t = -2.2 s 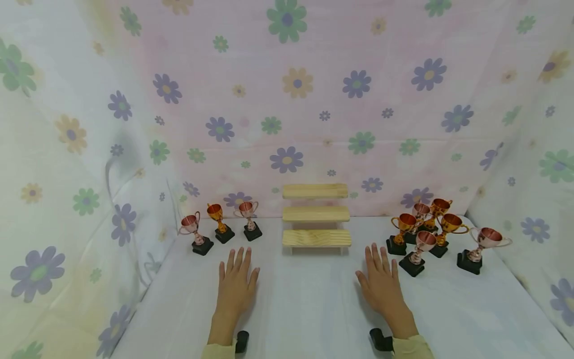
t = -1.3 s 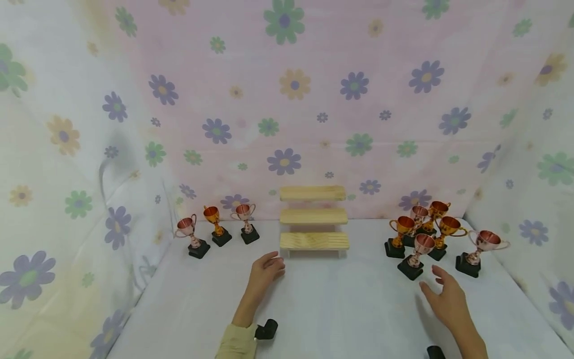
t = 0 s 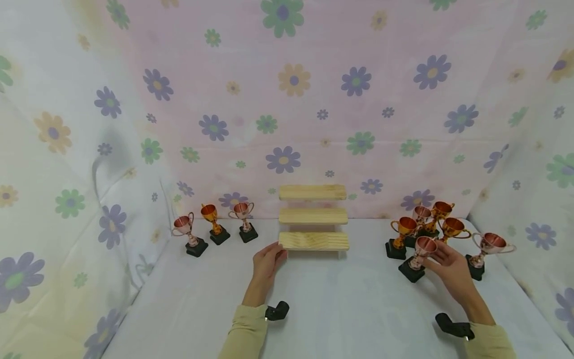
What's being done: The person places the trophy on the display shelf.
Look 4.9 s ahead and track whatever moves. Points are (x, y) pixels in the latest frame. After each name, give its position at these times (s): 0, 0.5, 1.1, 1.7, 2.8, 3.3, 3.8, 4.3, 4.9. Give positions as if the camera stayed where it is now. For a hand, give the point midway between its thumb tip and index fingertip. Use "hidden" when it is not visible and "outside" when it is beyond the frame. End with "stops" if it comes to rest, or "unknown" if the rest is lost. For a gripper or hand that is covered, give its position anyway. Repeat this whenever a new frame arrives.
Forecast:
rose-gold trophy with black base: (419, 259) (408, 263) (376, 265) (343, 236) (299, 178) (294, 176) (290, 174) stops
right hand: (417, 248) (402, 254) (371, 255) (339, 227) (293, 170) (287, 165) (282, 163) (283, 165) (283, 168)

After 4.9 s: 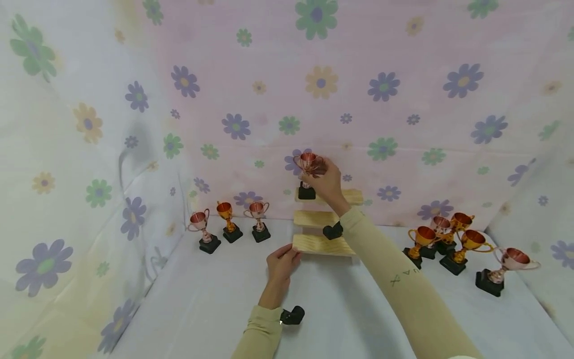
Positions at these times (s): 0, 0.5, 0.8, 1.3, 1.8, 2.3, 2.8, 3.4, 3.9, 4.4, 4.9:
gold trophy with black base: (419, 245) (419, 245) (419, 245) (419, 245) (419, 245) (424, 249) (411, 247) (382, 236) (361, 206) (340, 179) (333, 178)
right hand: (301, 170) (317, 194) (378, 194) (436, 226) (426, 239) (419, 237) (402, 240) (378, 227) (358, 199) (337, 168) (329, 165)

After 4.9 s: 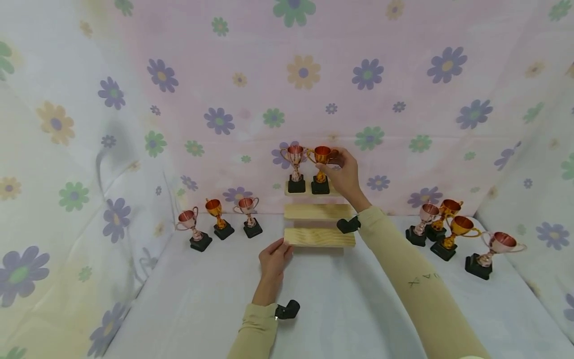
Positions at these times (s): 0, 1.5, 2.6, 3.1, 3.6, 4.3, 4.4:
right hand: (316, 158) (336, 186) (417, 247) (426, 235) (421, 228) (417, 214) (416, 213)

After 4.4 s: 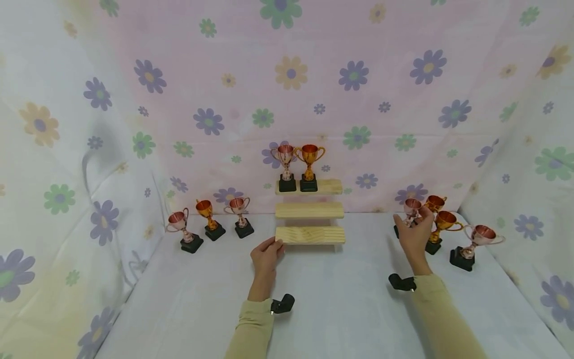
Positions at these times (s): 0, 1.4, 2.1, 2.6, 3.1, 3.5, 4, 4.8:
rose-gold trophy with black base: (408, 217) (378, 221) (356, 186) (339, 169) (333, 169) stops
right hand: (403, 210) (378, 211) (356, 174) (337, 157) (330, 155) (328, 154) (332, 162) (375, 242)

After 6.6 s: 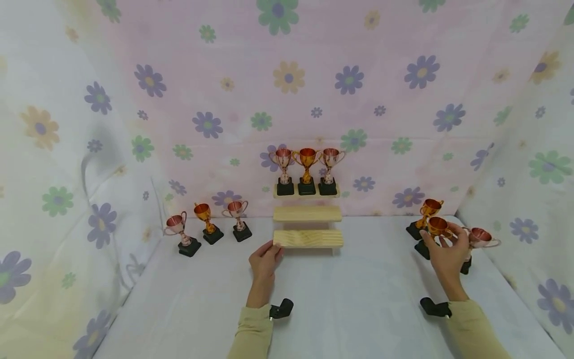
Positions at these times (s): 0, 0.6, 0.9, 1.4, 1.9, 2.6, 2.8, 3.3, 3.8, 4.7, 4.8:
gold trophy with black base: (432, 237) (411, 241) (381, 247) (336, 240) (302, 210) (286, 196) stops
right hand: (430, 225) (410, 231) (381, 236) (333, 229) (299, 198) (279, 183) (279, 184) (290, 190) (376, 192) (492, 235) (490, 236)

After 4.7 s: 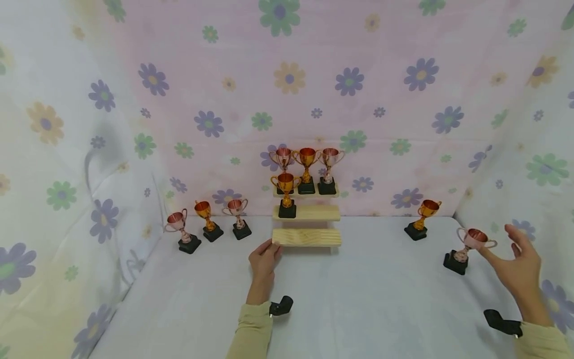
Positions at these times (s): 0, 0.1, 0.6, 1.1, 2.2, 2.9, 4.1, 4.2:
rose-gold trophy with black base: (465, 251) (465, 251) (464, 251) (463, 253) (359, 232) (309, 197) stops
right hand: (488, 236) (485, 237) (471, 239) (460, 241) (357, 222) (305, 186) (317, 194) (325, 198)

